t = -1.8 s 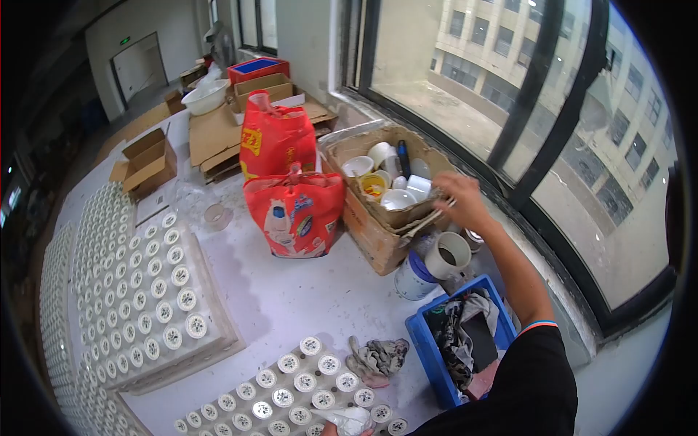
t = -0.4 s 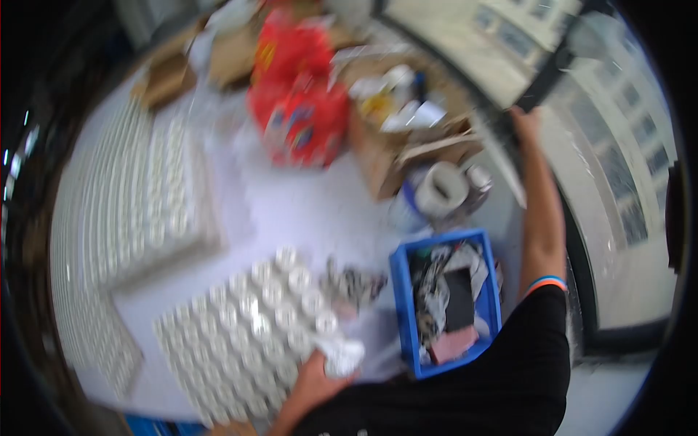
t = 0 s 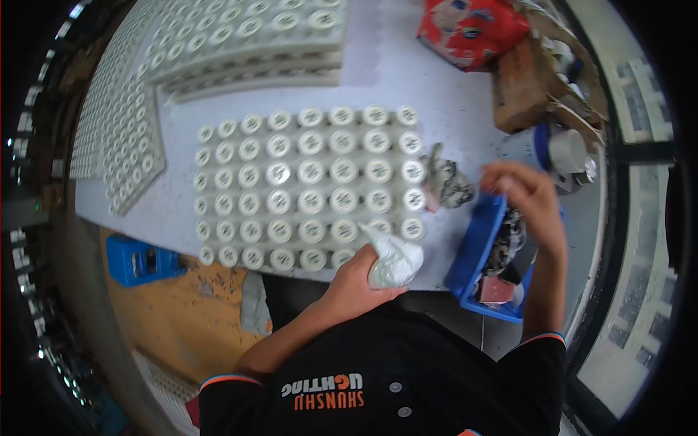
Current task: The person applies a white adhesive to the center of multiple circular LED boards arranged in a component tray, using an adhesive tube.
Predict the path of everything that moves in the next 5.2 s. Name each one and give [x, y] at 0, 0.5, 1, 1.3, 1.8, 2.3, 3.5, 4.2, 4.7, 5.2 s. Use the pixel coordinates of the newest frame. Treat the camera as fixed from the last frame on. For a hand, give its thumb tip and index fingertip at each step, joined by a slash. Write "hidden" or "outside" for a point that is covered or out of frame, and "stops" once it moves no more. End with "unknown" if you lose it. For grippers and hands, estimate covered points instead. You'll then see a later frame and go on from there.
white adhesive piping bag: [394, 262] [268, 248] [247, 308] [232, 326] [265, 339] [265, 327] [283, 303] [255, 287] [250, 280] [244, 273]
left hand: [403, 291]/[391, 248] [279, 281]/[264, 240] [241, 327]/[234, 318] [225, 332]/[218, 322] [231, 298]/[232, 292] [256, 301]/[260, 299] [234, 266]/[231, 261] [227, 267]/[226, 249] [227, 268]/[222, 263] [231, 268]/[225, 262]
right hand: [498, 185]/[484, 168] [247, 268]/[272, 219] [254, 302]/[258, 270] [238, 317]/[239, 290] [279, 337]/[273, 317] [276, 326]/[278, 310] [266, 298]/[271, 280] [244, 289]/[247, 273] [244, 282]/[243, 268] [243, 276]/[239, 265]

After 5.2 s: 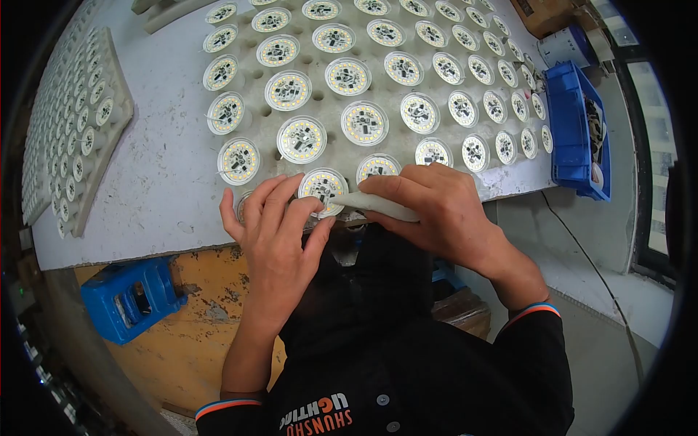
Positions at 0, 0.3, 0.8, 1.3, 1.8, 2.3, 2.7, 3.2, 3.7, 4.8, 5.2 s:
white adhesive piping bag: [387, 207] [384, 207] [380, 208] [381, 209] [402, 201] [408, 204] [417, 200] [391, 149] [355, 151] stops
left hand: [325, 223]/[315, 209] [321, 222]/[314, 213] [319, 222]/[311, 215] [320, 221]/[312, 215] [304, 215]/[294, 203] [302, 151]/[296, 142] [270, 172]/[264, 169] [297, 167]/[282, 122] [298, 170]/[284, 123] unknown
right hand: [378, 220]/[373, 189] [374, 217]/[371, 191] [372, 218]/[369, 194] [374, 217]/[372, 197] [387, 209]/[380, 179] [395, 217]/[390, 186] [405, 213]/[399, 183] [386, 161]/[379, 128] [350, 161]/[354, 139] stops

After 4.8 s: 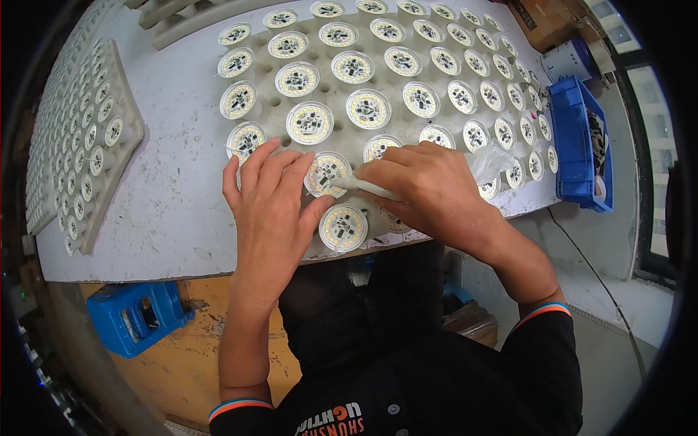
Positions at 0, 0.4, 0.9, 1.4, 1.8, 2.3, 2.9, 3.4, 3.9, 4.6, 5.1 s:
white adhesive piping bag: [376, 189] [381, 189] [407, 174] [423, 168] [440, 163] [472, 159] [419, 124] [377, 126] [361, 132] stops
right hand: [377, 199]/[384, 181] [377, 194]/[381, 179] [392, 182]/[390, 161] [405, 174]/[407, 151] [421, 166]/[420, 143] [447, 167]/[450, 132] [400, 133]/[401, 102] [368, 136]/[365, 111] [353, 142]/[354, 121] [350, 141]/[353, 124] [353, 142]/[358, 126]

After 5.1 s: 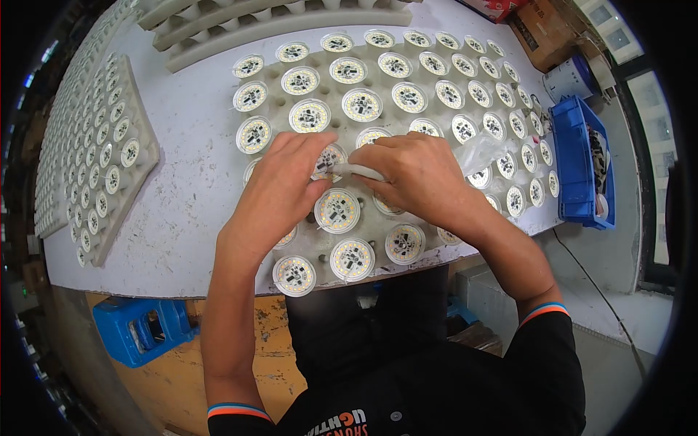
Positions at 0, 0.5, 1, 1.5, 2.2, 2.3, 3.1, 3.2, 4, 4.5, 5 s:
white adhesive piping bag: [368, 172] [380, 156] [400, 152] [403, 153] [403, 156] [416, 145] [420, 89] [401, 102] [345, 124] stops
left hand: [327, 185]/[334, 137] [319, 172]/[325, 140] [309, 133]/[310, 113] [308, 130]/[314, 119] [284, 109]/[282, 99] [293, 116]/[299, 91] [300, 137]/[307, 96] [304, 139]/[295, 102] [302, 142]/[302, 103] stops
right hand: [362, 181]/[367, 165] [368, 163]/[368, 146] [384, 158]/[381, 138] [386, 159]/[382, 136] [385, 164]/[382, 139] [395, 154]/[393, 126] [397, 97]/[399, 70] [379, 113]/[379, 83] [344, 136]/[352, 118] [346, 135]/[346, 116] [348, 131]/[346, 116]

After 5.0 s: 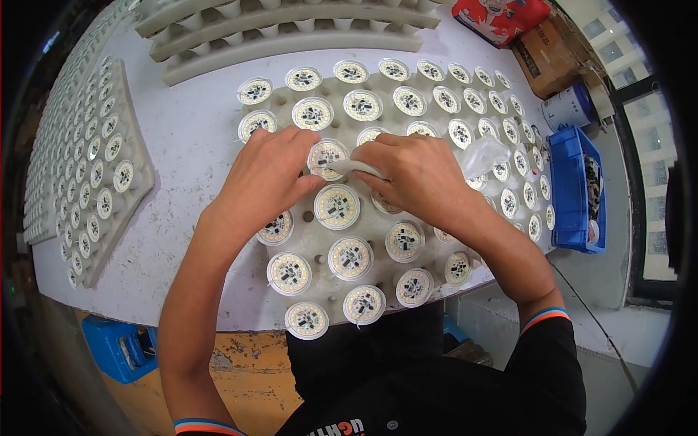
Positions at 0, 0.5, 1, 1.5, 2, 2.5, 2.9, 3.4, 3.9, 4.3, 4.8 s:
white adhesive piping bag: [364, 169] [365, 169] [518, 217] [499, 276] [502, 279] [517, 271] [485, 288] [489, 285] [490, 282] [499, 280] [527, 182]
left hand: [315, 182]/[318, 143] [316, 182]/[317, 142] [356, 230]/[363, 189] [475, 330]/[459, 286] [472, 334]/[466, 291] [453, 352]/[453, 318] [458, 326]/[452, 297] [468, 316]/[460, 287] [466, 310]/[465, 285] [461, 316]/[459, 291] [315, 240]/[309, 219]
right hand: [364, 177]/[362, 160] [365, 177]/[373, 165] [519, 179]/[497, 162] [554, 238]/[488, 221] [542, 248]/[496, 208] [544, 232]/[530, 211] [503, 248]/[480, 241] [505, 247]/[486, 244] [508, 243]/[490, 239] [540, 233]/[496, 209] [545, 153]/[503, 107]

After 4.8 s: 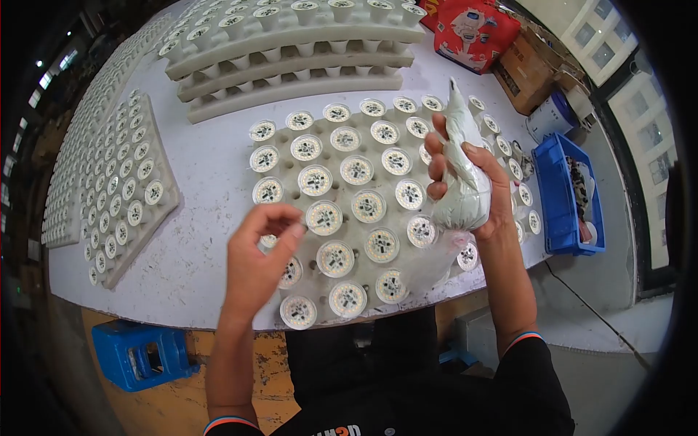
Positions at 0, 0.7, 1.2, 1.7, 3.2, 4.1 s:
white adhesive piping bag: [464, 174] [433, 131] [398, 111] [367, 129] [337, 149] [337, 150]
left hand: [299, 230]/[295, 216] [308, 157]/[309, 147] [291, 135]/[288, 130] [292, 164]/[311, 132] [305, 167]/[293, 139] [305, 167]/[294, 139]
right hand: [472, 147]/[436, 120] [415, 115]/[405, 109] [374, 123]/[375, 105] [370, 146]/[362, 122] [344, 160]/[335, 138] [346, 160]/[337, 139]

